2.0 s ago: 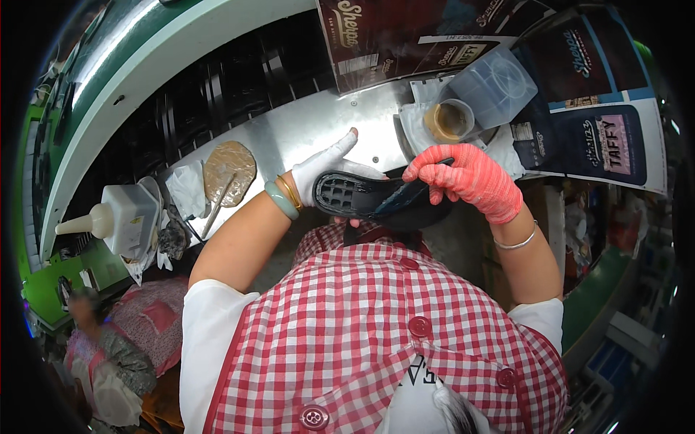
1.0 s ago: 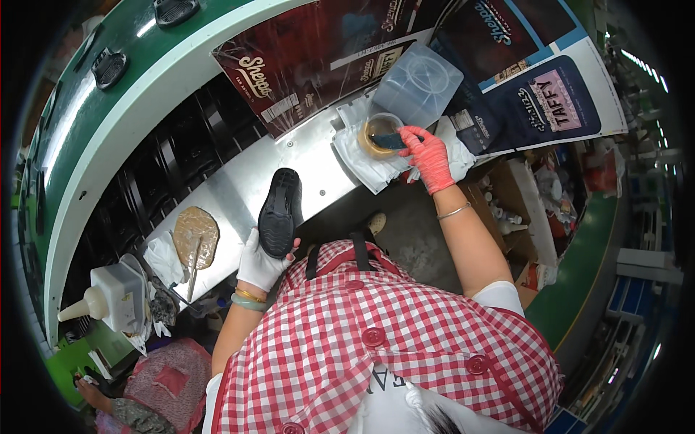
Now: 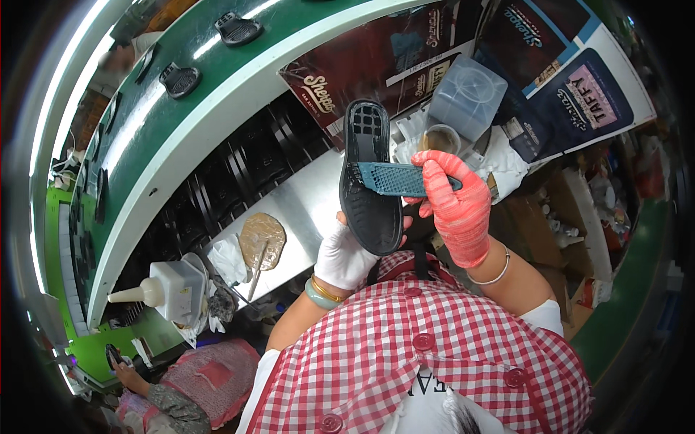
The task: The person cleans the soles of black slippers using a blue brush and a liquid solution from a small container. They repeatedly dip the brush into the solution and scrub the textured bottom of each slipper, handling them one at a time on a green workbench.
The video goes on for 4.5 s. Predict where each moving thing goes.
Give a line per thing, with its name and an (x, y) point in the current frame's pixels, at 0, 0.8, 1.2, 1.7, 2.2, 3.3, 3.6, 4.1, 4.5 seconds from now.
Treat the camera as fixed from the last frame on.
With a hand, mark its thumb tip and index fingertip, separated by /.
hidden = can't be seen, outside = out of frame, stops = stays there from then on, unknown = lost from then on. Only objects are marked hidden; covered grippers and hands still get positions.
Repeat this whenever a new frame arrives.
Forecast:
blue brush: (400, 180) (404, 186) (397, 217) (390, 225) (386, 231) (390, 226) (403, 231) (439, 135) (458, 154)
black slipper sole: (368, 176) (373, 179) (379, 182) (388, 222) (406, 239) (407, 237) (386, 231) (191, 181) (145, 121)
black slipper sole: hidden hidden hidden hidden hidden hidden hidden (76, 211) (104, 178)
left hand: (337, 211)/(379, 192) (341, 209)/(382, 194) (333, 198)/(376, 193) (352, 198)/(394, 206) (366, 206)/(399, 228) (372, 203)/(400, 233) (347, 202)/(382, 227) (146, 214)/(175, 183) (110, 190)/(104, 196)
right hand: (429, 163)/(416, 159) (431, 165)/(417, 169) (418, 193)/(406, 198) (402, 195)/(394, 205) (386, 209)/(389, 212) (422, 236)/(414, 218) (435, 246)/(427, 226) (485, 140)/(472, 128) (495, 161)/(489, 151)

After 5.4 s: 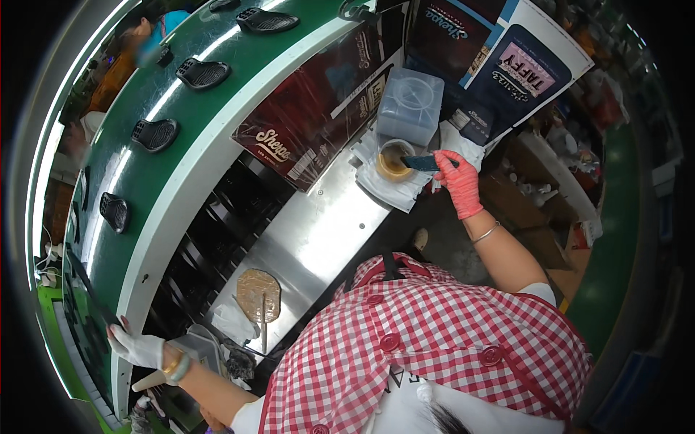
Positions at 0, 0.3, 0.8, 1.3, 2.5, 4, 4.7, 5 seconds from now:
blue brush: (424, 163) (409, 158) (406, 158) (407, 164) (350, 238) (364, 250) (414, 160) (404, 160)
black slipper sole: (93, 293) (311, 266) (348, 266) (328, 244) (303, 234) (362, 262) (307, 248) (317, 256)
left hand: (116, 331)/(110, 326) (315, 307)/(295, 298) (342, 288)/(335, 273) (314, 271)/(323, 247) (313, 247)/(320, 214) (316, 223)/(370, 239) (287, 271)/(303, 252) (288, 273)/(310, 258)
right hand: (436, 156)/(434, 155) (417, 151)/(416, 149) (417, 147)/(414, 146) (418, 149)/(415, 151) (362, 212)/(353, 217) (357, 235)/(356, 235) (423, 149)/(422, 147) (413, 151)/(412, 148)

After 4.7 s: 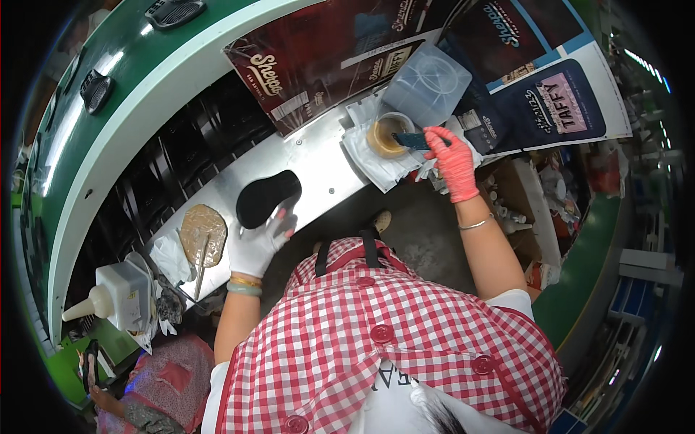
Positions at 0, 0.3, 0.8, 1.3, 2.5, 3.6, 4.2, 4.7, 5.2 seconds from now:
blue brush: (414, 141) (402, 137) (399, 139) (344, 179) (360, 135) (344, 230) (321, 231) (342, 235) (371, 231)
black slipper sole: (267, 197) (276, 209) (281, 215) (295, 156) (310, 169) (327, 175) (325, 228) (345, 235) (336, 236)
left hand: (239, 216)/(263, 200) (240, 219)/(268, 208) (251, 224)/(277, 218) (254, 182)/(295, 167) (272, 215)/(319, 179) (270, 185)/(320, 175) (300, 195)/(343, 213) (307, 202)/(341, 234) (310, 206)/(334, 232)
right hand: (428, 134)/(426, 131) (415, 132)/(414, 129) (415, 132)/(412, 132) (378, 154)/(359, 153) (398, 118)/(379, 115) (370, 209)/(355, 206) (324, 207)/(323, 208) (344, 210)/(342, 216) (377, 210)/(373, 211)

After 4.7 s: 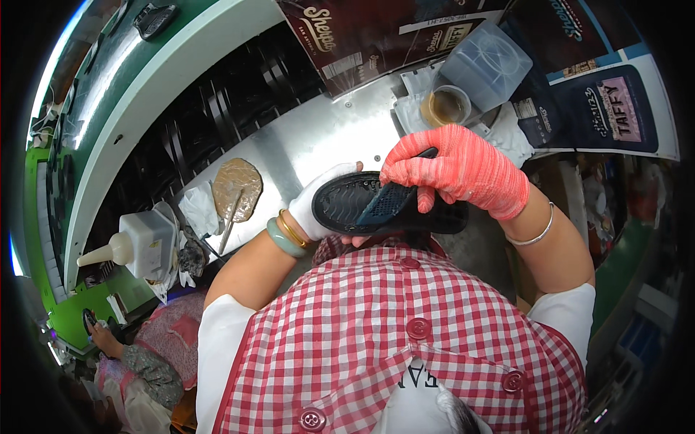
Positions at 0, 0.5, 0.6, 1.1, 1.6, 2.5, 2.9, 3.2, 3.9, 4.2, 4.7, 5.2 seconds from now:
blue brush: (389, 200) (420, 200) (430, 200) (373, 195) (471, 100) (489, 136) (478, 125) (460, 116) (443, 124) (404, 127) (386, 159) (386, 182)
black slipper sole: (388, 204) (379, 204) (375, 204) (358, 190) (154, 141) (105, 81) stops
black slipper sole: hidden hidden hidden hidden (35, 209) (61, 185) (106, 168) (307, 147) (352, 137) (357, 129) (344, 120) (359, 132)
left hand: (352, 163)/(385, 202) (355, 168)/(378, 199) (350, 167)/(372, 196) (333, 148)/(368, 191) (110, 178)/(146, 138) (70, 169)/(72, 180) (152, 175)/(119, 143) (320, 182)/(324, 145) (303, 147)/(341, 136) (289, 144)/(349, 129) (288, 137)/(345, 116) (303, 130)/(361, 115)
right hand: (395, 172)/(391, 179) (431, 177)/(424, 179) (443, 175)/(437, 177) (410, 229)/(399, 207) (535, 123)/(516, 102) (522, 148)/(513, 138) (502, 124)/(495, 122) (475, 112)/(472, 112) (479, 114)/(466, 116) (438, 106)/(418, 107) (412, 137)/(397, 138) (406, 160)/(395, 160)

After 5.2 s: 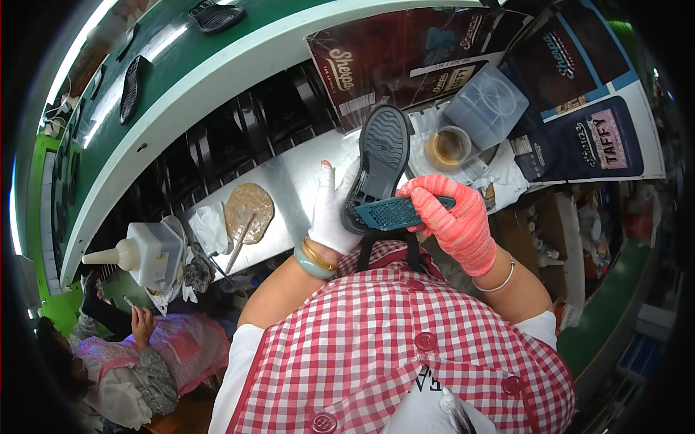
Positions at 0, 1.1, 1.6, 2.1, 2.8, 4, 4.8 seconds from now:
blue brush: (396, 213) (395, 223) (413, 228) (469, 155) (432, 170) (452, 145) (411, 208)
black slipper sole: (378, 169) (403, 230) (396, 231) (332, 197) (374, 161) (427, 165) (408, 166)
left hand: (322, 163)/(374, 153) (392, 186)/(414, 211) (373, 171)/(403, 220) (309, 213)/(320, 195) (336, 178)/(368, 174) (363, 192)/(401, 180) (347, 167)/(393, 177)
right hand: (415, 194)/(405, 194) (400, 201)/(393, 208) (436, 208)/(427, 212) (485, 150)/(481, 148) (467, 158)/(451, 156) (483, 136)/(469, 134) (437, 189)/(424, 191)

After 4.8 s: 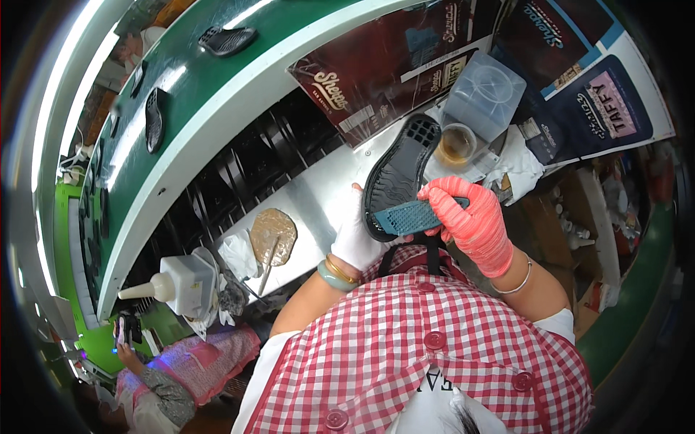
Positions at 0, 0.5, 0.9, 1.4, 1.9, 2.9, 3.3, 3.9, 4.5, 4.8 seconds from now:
blue brush: (410, 217) (389, 217) (384, 225) (406, 223) (438, 224) (434, 168) (442, 150) (450, 157) (454, 165) (476, 179)
black slipper sole: (399, 177) (394, 222) (397, 231) (395, 237) (388, 238) (359, 211) (295, 203) (168, 205) (129, 158) (129, 158)
left hand: (350, 184)/(398, 186) (367, 192)/(399, 205) (362, 204)/(388, 216) (361, 202)/(384, 216) (358, 203)/(384, 230) (318, 215)/(353, 209) (268, 255)/(293, 205) (144, 248)/(162, 210) (112, 217)/(104, 220) (103, 221)/(92, 234)
right hand: (433, 195)/(422, 198) (395, 191)/(394, 198) (386, 204)/(385, 207) (404, 209)/(402, 211) (446, 205)/(441, 208) (498, 155)/(474, 145) (485, 142)/(468, 136) (485, 148)/(473, 143) (486, 158)/(479, 154) (502, 173)/(495, 173)

